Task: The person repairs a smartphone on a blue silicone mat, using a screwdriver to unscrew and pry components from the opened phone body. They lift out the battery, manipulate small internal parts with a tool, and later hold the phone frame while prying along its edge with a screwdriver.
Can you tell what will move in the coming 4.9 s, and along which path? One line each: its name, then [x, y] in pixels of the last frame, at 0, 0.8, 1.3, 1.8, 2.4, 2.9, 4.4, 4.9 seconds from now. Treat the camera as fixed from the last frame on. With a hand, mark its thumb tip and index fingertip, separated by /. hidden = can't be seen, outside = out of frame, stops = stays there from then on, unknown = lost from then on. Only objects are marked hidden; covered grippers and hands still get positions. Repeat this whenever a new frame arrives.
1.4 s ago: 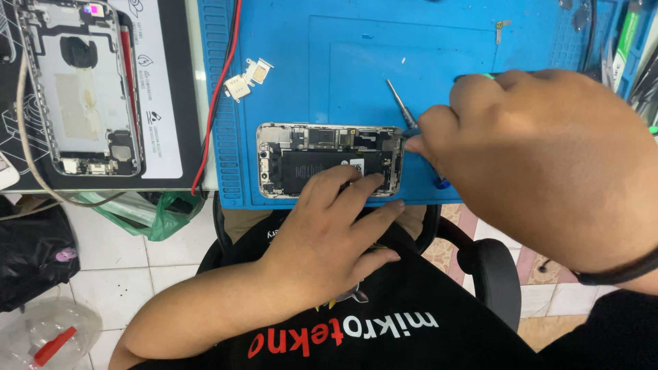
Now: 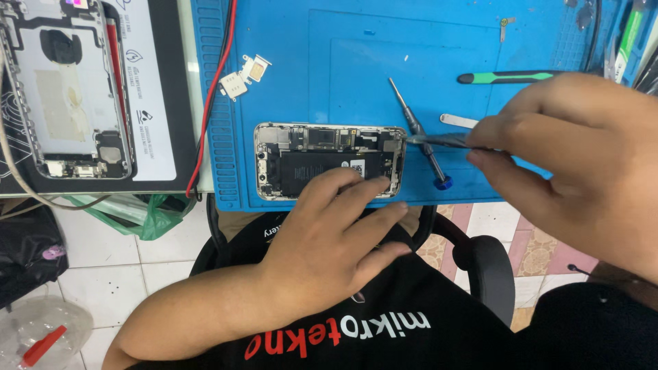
grey precision screwdriver with black end cap: [475, 143] [490, 191] [471, 198] [477, 205] [511, 150] [494, 137] [445, 124] [442, 127]
left hand: [401, 256]/[400, 208] [397, 221]/[352, 122] [384, 218]/[350, 144] [386, 236]/[349, 140] [388, 119]/[374, 89] [386, 104]/[369, 82] [386, 100]/[373, 78] [385, 102]/[377, 78]
right hand: [487, 168]/[486, 147] [506, 201]/[527, 177] [474, 209]/[497, 189] [489, 211]/[508, 192] [517, 174]/[531, 147] [492, 147]/[501, 132] [456, 147]/[486, 123] [466, 152]/[478, 121]

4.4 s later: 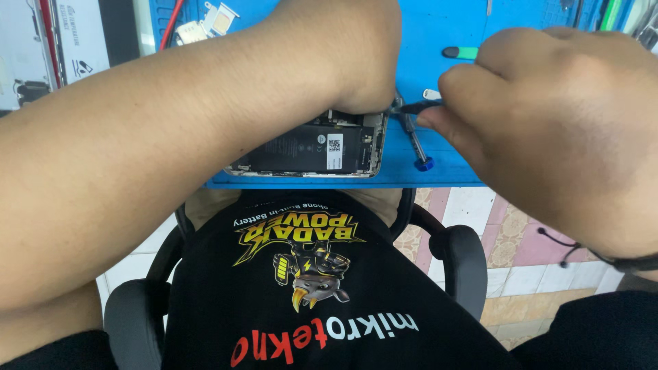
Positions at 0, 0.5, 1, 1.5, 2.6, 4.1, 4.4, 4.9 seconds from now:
grey precision screwdriver with black end cap: [427, 106] [424, 109] [419, 111] [488, 76] outside [445, 91] [443, 109] [440, 140]
left hand: [367, 83]/[354, 59] [365, 85]/[357, 59] [361, 88]/[349, 66] [360, 82]/[347, 64] [213, 60]/[189, 62] [335, 104]/outside [332, 127]/outside [336, 157]/[286, 12]
right hand: [437, 131]/[468, 105] [446, 135]/[460, 103] [433, 139]/[459, 110] [474, 105]/[494, 66] outside [458, 90]/[474, 75] [462, 115]/[476, 99] [454, 145]/[466, 118]

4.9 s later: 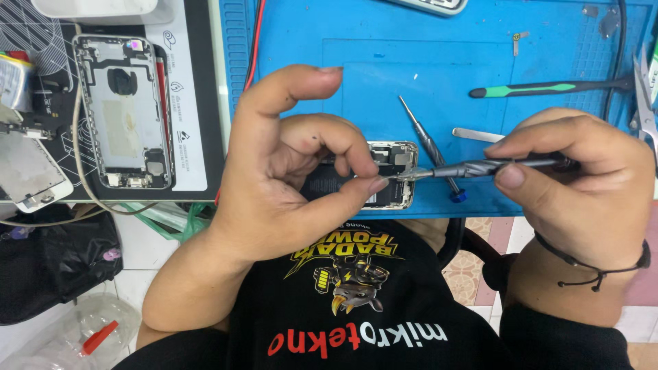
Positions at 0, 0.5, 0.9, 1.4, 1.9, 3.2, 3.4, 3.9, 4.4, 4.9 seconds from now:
grey precision screwdriver with black end cap: [481, 169] [470, 176] [451, 201] [480, 158] [458, 146] [449, 151] [441, 153] [445, 150] [507, 146] [460, 146]
left hand: [371, 190]/[324, 79] [373, 200]/[328, 91] [372, 235]/[312, 133] [410, 278]/[427, 229] [409, 276]/[421, 222] [418, 282]/[426, 226] [423, 293]/[430, 239] [422, 313]/[434, 265] [426, 295]/[426, 250] [421, 304]/[426, 256]
right hand: [497, 173]/[508, 146] [485, 178]/[493, 158] [483, 201]/[473, 192] [499, 177]/[507, 160] [477, 164]/[487, 148] [470, 176]/[483, 155] [470, 183]/[464, 152] [477, 182]/[469, 149] [513, 167]/[522, 153] [486, 164]/[483, 155]

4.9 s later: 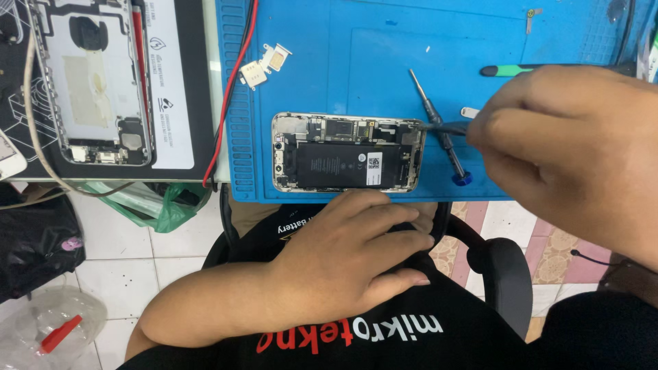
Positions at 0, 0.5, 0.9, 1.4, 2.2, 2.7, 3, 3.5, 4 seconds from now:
grey precision screwdriver with black end cap: [461, 128] [467, 15] outside [471, 74] [494, 102] [488, 108] [485, 109] [465, 173] [456, 181]
left hand: [418, 289]/[423, 241] [414, 276]/[413, 237] [354, 176]/[337, 146] [353, 99]/outside [340, 77]/outside [316, 62]/outside [331, 65]/outside [361, 181]/[284, 24] [366, 195]/[299, 38]
right hand: [485, 148]/[485, 138] [491, 44]/[506, 24] [429, 3]/outside [477, 81]/[511, 54] [499, 112]/[528, 96] [495, 115]/[521, 103] [494, 121]/[524, 108] [479, 175]/[507, 164] [470, 183]/[496, 173]

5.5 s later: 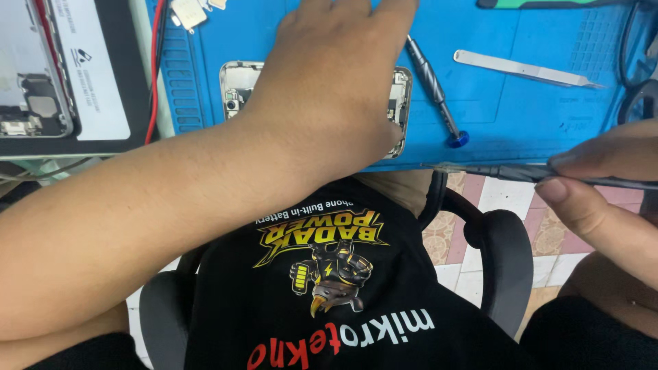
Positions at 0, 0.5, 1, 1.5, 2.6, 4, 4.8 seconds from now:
grey precision screwdriver with black end cap: [537, 175] [496, 165] [492, 165] [512, 180] [549, 232] [529, 217] [496, 220]
left hand: [380, 113]/outside [392, 115]/[398, 39] [385, 126]/[417, 21] [388, 121]/[414, 34] [419, 174]/[423, 48] [403, 160]/[414, 44] [385, 117]/[408, 48]
right hand: [542, 203]/[567, 180] [496, 204]/[507, 166] [495, 191]/[509, 168] [524, 212]/[538, 184] [566, 251]/[586, 232] [542, 241]/[563, 229] [508, 254]/[541, 245]

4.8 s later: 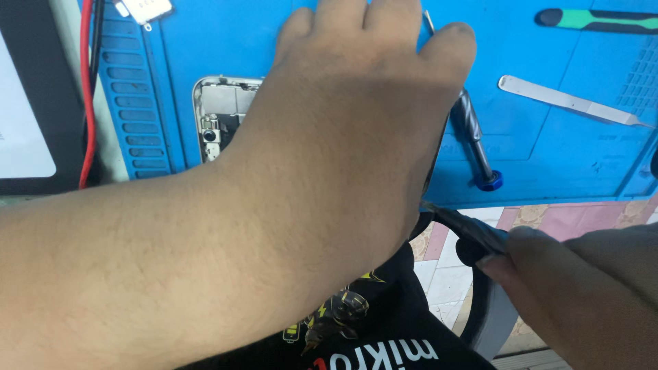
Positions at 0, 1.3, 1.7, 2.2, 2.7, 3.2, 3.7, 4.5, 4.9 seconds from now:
grey precision screwdriver with black end cap: [488, 236] [480, 210] [470, 203] [540, 252] [543, 225] [537, 212] [534, 207] [509, 219] [424, 267]
left hand: [396, 142]/[437, 67] [396, 135]/[438, 52] [403, 138]/[432, 56] [400, 149]/[450, 51] [387, 153]/[447, 5] [367, 145]/outside [367, 142]/outside [354, 167]/[392, 66] [349, 257]/[368, 161]
right hand: [499, 273]/[532, 265] [488, 280]/[506, 228] [494, 260]/[496, 224] [555, 283]/[567, 259] [545, 237]/[550, 245] [539, 222]/[547, 240] [527, 228]/[546, 207] [517, 239]/[526, 237] [438, 281]/[443, 257]

